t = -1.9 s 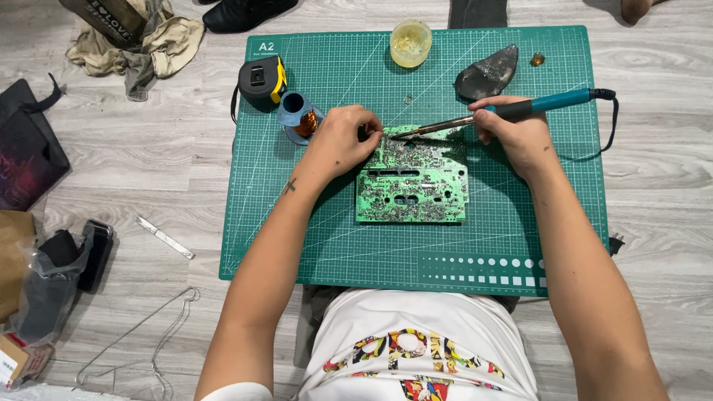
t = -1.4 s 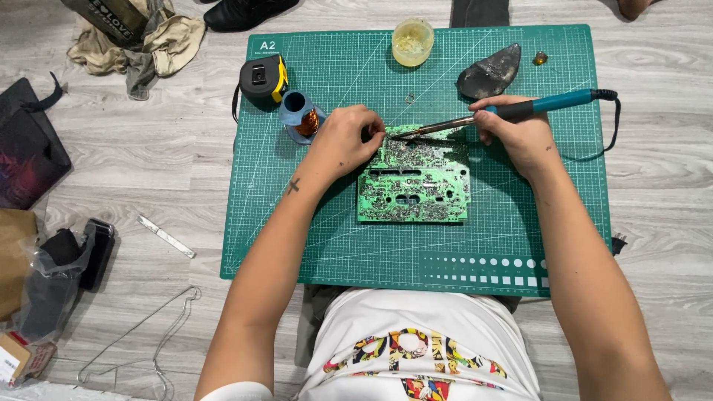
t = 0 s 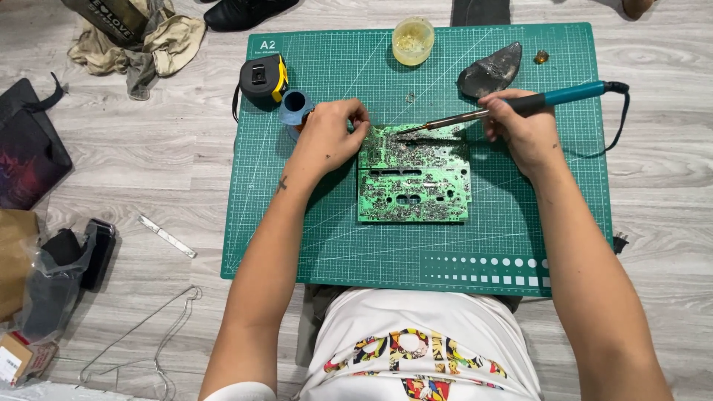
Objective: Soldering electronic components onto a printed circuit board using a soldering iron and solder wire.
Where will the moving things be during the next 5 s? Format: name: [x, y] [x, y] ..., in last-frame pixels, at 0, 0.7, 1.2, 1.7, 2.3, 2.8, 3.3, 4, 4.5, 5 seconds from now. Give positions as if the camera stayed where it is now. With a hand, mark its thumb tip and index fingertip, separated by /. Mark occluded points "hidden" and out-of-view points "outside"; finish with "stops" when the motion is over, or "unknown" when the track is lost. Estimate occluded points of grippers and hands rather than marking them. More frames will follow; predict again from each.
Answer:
teal-handled soldering iron: [504, 108] [518, 101] [524, 99] [517, 96] [515, 102] [514, 104] [513, 104] [511, 109] stops
left hand: [361, 126]/[367, 125] [364, 127]/[369, 126] [463, 382]/[484, 370] unknown
right hand: [490, 99]/[484, 97] [509, 88]/[506, 95] [512, 85]/[504, 92] [505, 84]/[500, 91] [503, 91]/[497, 96] [502, 92]/[496, 97] [499, 89]/[497, 100] [499, 97]/[497, 104] stops

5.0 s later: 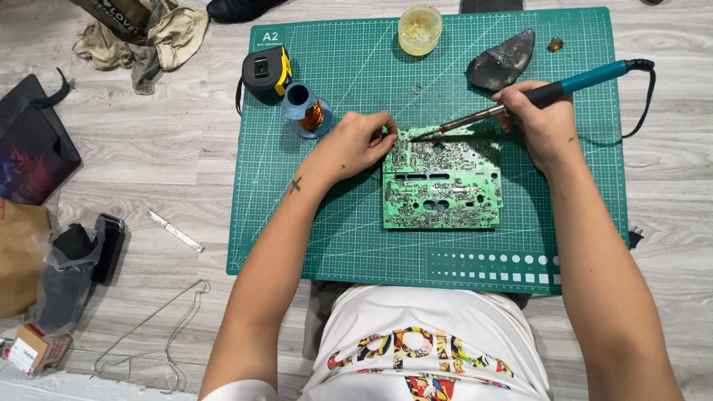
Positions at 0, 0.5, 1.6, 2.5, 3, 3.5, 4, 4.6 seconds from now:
left hand: [387, 138]/[391, 137] [388, 137]/[392, 137] [389, 139]/[393, 137] [390, 139]/[394, 137] [388, 139]/[391, 137] [384, 136]/[387, 136] [379, 133]/[379, 132] [378, 130]/[379, 129]

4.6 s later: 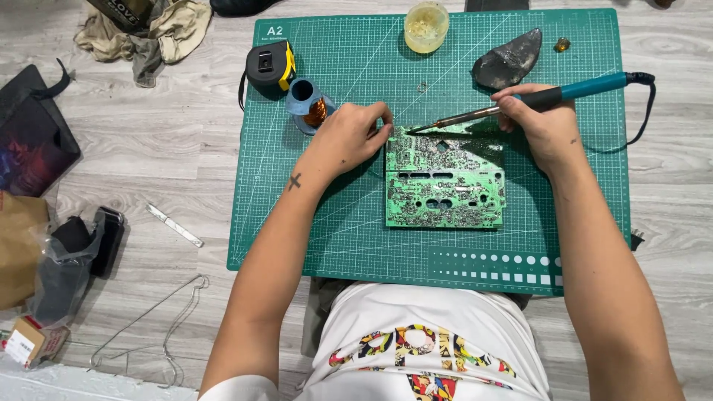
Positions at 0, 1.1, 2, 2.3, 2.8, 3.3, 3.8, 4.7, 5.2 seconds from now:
small table topped with green cutting mat: [429, 145] [429, 145] [429, 145] [429, 145] [429, 145] [429, 145] [429, 145] [429, 145] [415, 153]
left hand: [383, 127]/[384, 126] [386, 126]/[387, 125] [385, 127]/[387, 125] [393, 116]/[394, 114] [421, 119]/[425, 116] [427, 126]/[432, 122] [423, 116]/[427, 129] [262, 178]/[264, 175] [249, 202]/[251, 201]
right hand: [498, 97]/[497, 97] [498, 100]/[495, 96] [518, 83]/[502, 89] [530, 86]/[532, 111] [462, 119]/[461, 109] [443, 133]/[434, 136] [434, 135]/[423, 133] [629, 187]/[654, 159] [603, 211]/[606, 187]

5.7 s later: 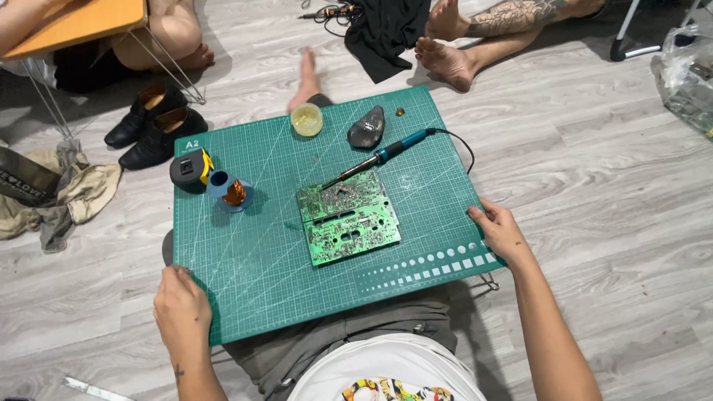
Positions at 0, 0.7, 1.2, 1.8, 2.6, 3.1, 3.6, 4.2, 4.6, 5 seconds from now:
left hand: [182, 275]/[185, 276] [174, 266]/[180, 268] [182, 270]/[183, 271] [191, 260]/[191, 256] [316, 185]/[321, 186] [317, 187]/[324, 187] [318, 193]/[323, 191] stops
right hand: [470, 210]/[467, 199] [476, 212]/[476, 194] [486, 225]/[487, 206] [471, 211]/[475, 188] [336, 190]/[332, 191] [336, 190]/[334, 193] [334, 190]/[333, 187] [332, 189]/[329, 188] stops

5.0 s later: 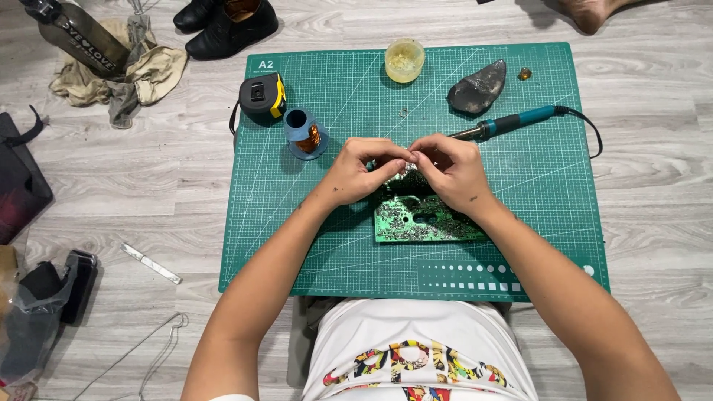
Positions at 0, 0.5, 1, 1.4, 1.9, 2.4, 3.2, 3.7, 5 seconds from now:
small piece of thin wire: [410, 159] [408, 157] [407, 160] [406, 153] [405, 153] [404, 152] [401, 153] hidden [305, 202]
left hand: [400, 161]/[414, 158] [402, 158]/[413, 155] [401, 160]/[411, 157] [397, 153]/[408, 148] [398, 152]/[410, 146] [399, 153]/[411, 148] [398, 155]/[406, 153] [386, 146]/[391, 146] [300, 210]/[304, 202]
right hand: [413, 152]/[409, 151] [408, 155]/[404, 153] [408, 159]/[404, 158] [413, 156]/[406, 141] [410, 151]/[410, 143] [410, 150]/[407, 146] [412, 152]/[403, 149] [413, 154]/[408, 141] [312, 187]/[309, 185]

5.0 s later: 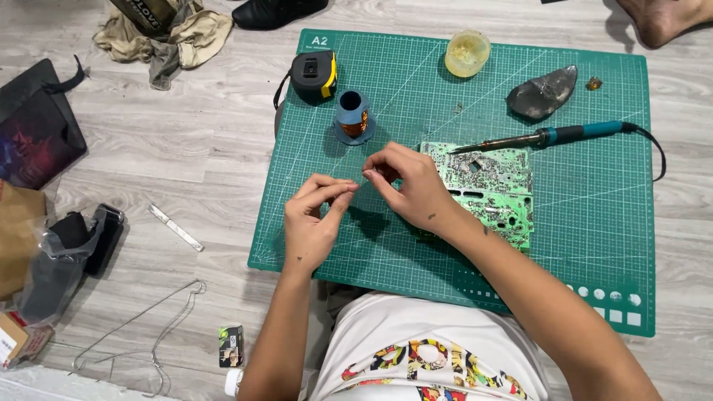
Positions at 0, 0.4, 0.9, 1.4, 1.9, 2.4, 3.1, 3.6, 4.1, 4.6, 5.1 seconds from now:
small piece of thin wire: [359, 185] [370, 188] [374, 180] [372, 171] [384, 167] [383, 171] [381, 178] [379, 167] [414, 165] [427, 156] [425, 154]
left hand: [352, 192]/[358, 185] [366, 196]/[373, 189] [368, 188]/[378, 181] [363, 173]/[369, 152] [377, 171]/[390, 160] [378, 174]/[391, 162] [379, 182]/[387, 172] [371, 173]/[377, 161] [402, 166]/[412, 162] [417, 156]/[425, 157] [416, 152]/[423, 152]
right hand: [367, 171]/[365, 167] [372, 170]/[370, 169] [377, 168]/[375, 167] [379, 169]/[376, 166] [390, 166]/[380, 157] [383, 173]/[377, 155] [382, 183]/[382, 169] [386, 176]/[386, 163] [418, 168]/[419, 158] [443, 164]/[438, 153] [437, 159]/[434, 152]

